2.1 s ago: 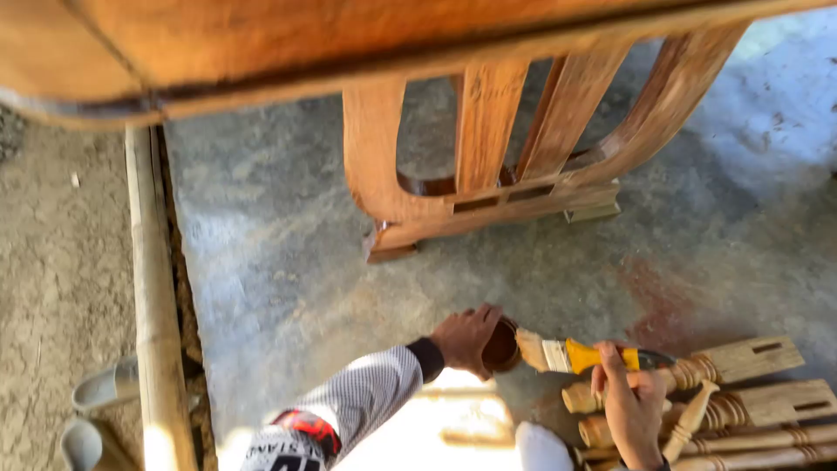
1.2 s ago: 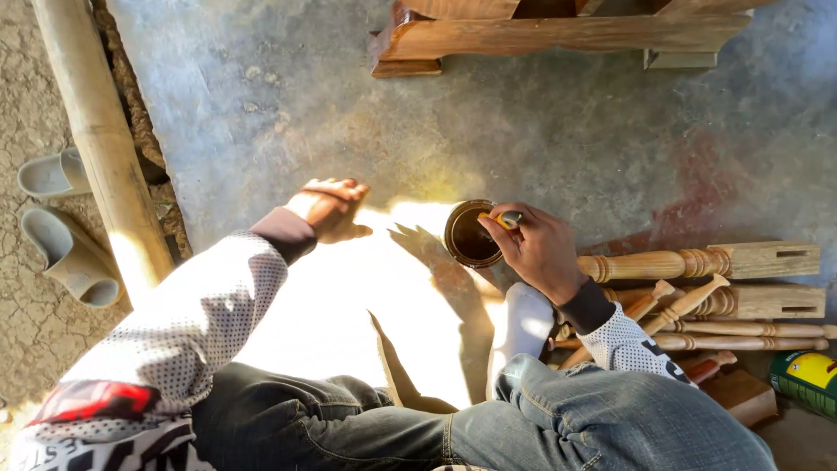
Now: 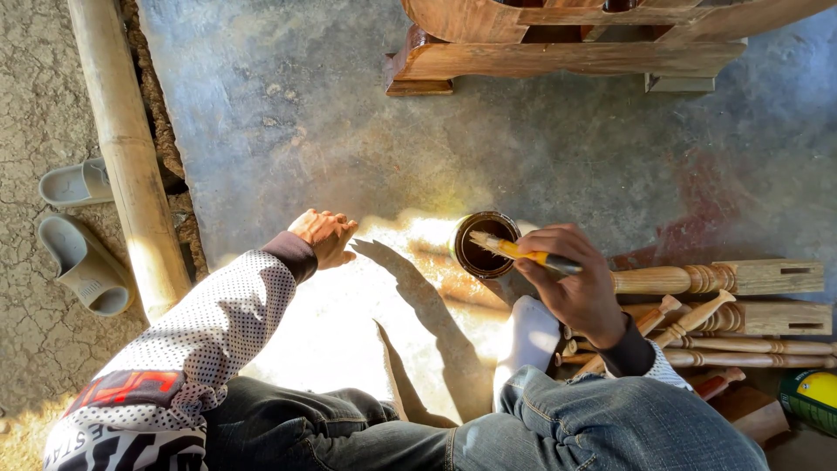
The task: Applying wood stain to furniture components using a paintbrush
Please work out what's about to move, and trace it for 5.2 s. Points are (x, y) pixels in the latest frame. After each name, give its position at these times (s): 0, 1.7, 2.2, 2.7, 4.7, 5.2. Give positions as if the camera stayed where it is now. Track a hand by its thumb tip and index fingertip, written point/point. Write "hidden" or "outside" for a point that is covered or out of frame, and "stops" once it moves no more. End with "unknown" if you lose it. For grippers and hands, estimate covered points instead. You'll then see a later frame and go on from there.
yellow-handled paintbrush: (518, 251) outside outside outside outside outside
left hand: (352, 254)/(349, 226) (408, 334)/(424, 330) unknown
right hand: (516, 260)/(516, 250) (708, 3)/(769, 1) outside outside outside unknown

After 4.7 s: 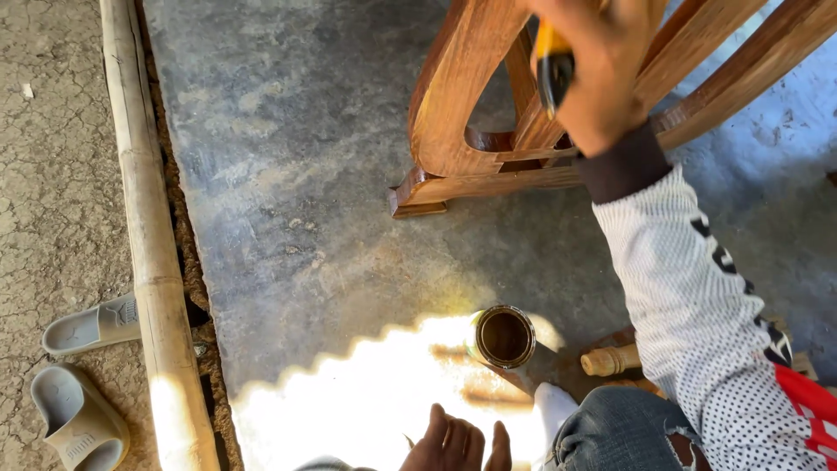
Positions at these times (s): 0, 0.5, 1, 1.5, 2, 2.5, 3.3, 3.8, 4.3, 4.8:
yellow-handled paintbrush: (551, 37) (543, 50) (536, 62) (545, 40) (466, 139) (498, 106) (556, 74) (573, 59) (457, 176) (523, 77)
left hand: (480, 433)/(497, 423) (471, 433)/(496, 417) (477, 441)/(496, 416) (472, 435)/(491, 413) (463, 423)/(489, 410) (462, 428)/(482, 406) (419, 406)/(438, 414) (457, 430)/(477, 409) (464, 435)/(485, 408) (474, 443)/(489, 409)

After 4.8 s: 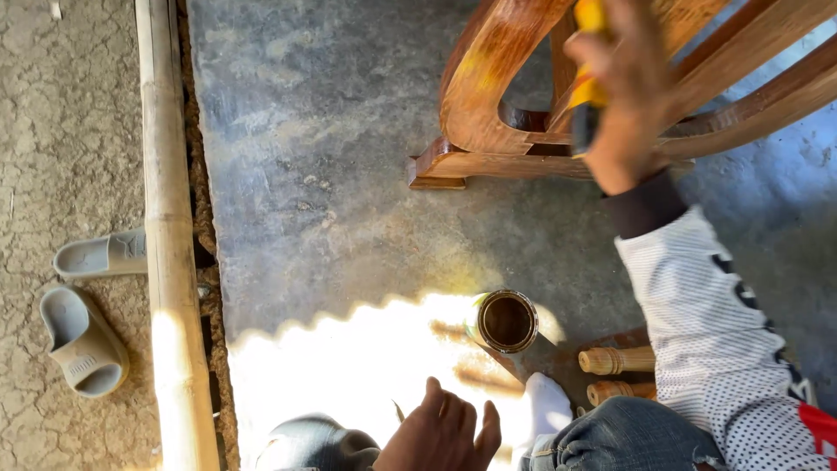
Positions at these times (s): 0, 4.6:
yellow-handled paintbrush: (588, 59) (452, 151)
left hand: (463, 432)/(483, 400) (502, 459)/(525, 435)
right hand: (567, 48)/(571, 51) (470, 153)/(452, 162)

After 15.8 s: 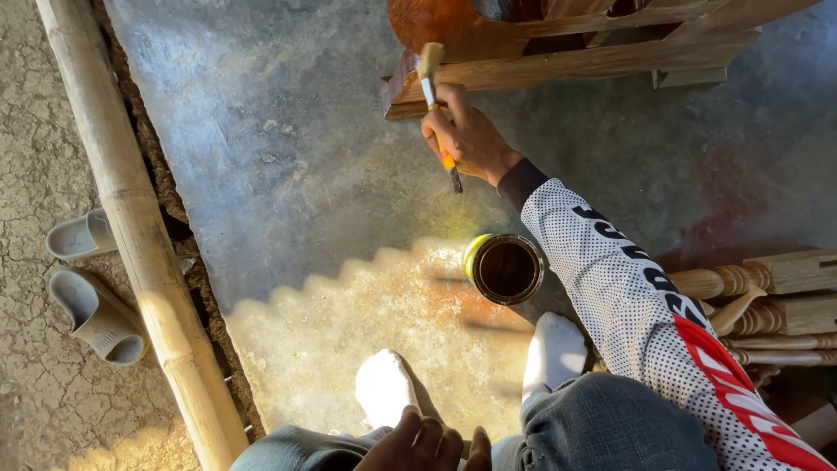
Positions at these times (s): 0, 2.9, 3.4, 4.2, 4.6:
yellow-handled paintbrush: (437, 118) outside (453, 152) (636, 211) (616, 279)
right hand: (433, 130)/(427, 131) outside (453, 150)/(436, 145) (649, 212)/(634, 200) (603, 275)/(615, 273)

